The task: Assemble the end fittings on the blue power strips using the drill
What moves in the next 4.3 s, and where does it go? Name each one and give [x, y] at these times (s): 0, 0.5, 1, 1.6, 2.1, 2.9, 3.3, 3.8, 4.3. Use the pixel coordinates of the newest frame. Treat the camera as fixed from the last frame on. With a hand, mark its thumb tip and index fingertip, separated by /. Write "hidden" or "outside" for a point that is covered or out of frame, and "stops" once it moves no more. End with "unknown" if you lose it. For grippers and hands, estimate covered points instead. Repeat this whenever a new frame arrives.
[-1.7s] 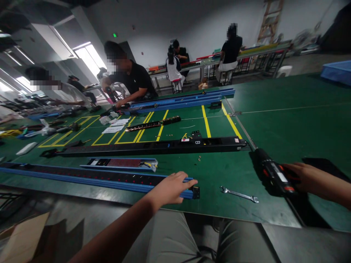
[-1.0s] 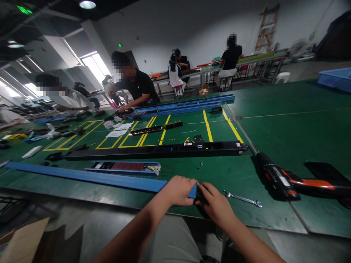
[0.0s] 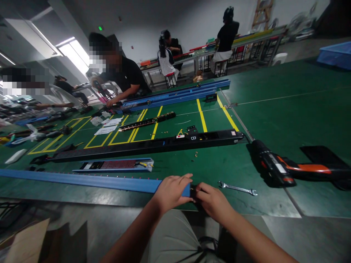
long blue power strip: [99, 181] [108, 185] [117, 181] [117, 177] [123, 176] [123, 176] [123, 176] [124, 174] [121, 174]
left hand: [192, 201]/[192, 182] [191, 204]/[191, 191] [191, 195]/[192, 185] [189, 193]/[186, 185] [188, 197]/[187, 188] [183, 195]/[193, 172] [180, 189]/[193, 173] [183, 191]/[193, 174] [182, 192]/[193, 175]
right hand: [200, 197]/[194, 199] [204, 200]/[200, 203] [214, 195]/[207, 194] [195, 162]/[194, 161] [204, 182]/[199, 181] [203, 187]/[200, 189] [202, 190]/[198, 192] [196, 191]/[195, 195] [195, 190]/[195, 197]

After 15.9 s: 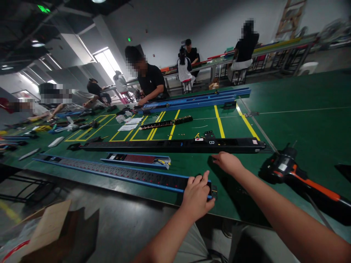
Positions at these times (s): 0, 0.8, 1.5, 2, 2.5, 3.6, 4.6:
long blue power strip: [121, 174] [116, 173] [112, 174] [112, 175] [112, 176] [117, 175] [113, 175]
right hand: [215, 160]/[213, 158] [219, 189]/[218, 192] [217, 192]/[216, 198] [219, 194]/[218, 197] [216, 193]/[215, 195] [220, 185]/[216, 182] [218, 192]/[215, 191]

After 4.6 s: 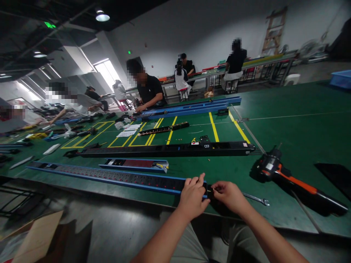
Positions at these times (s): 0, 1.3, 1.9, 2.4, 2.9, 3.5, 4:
right hand: [213, 192]/[211, 191] [212, 192]/[211, 192] [212, 191]/[211, 195] [212, 188]/[209, 180] unknown

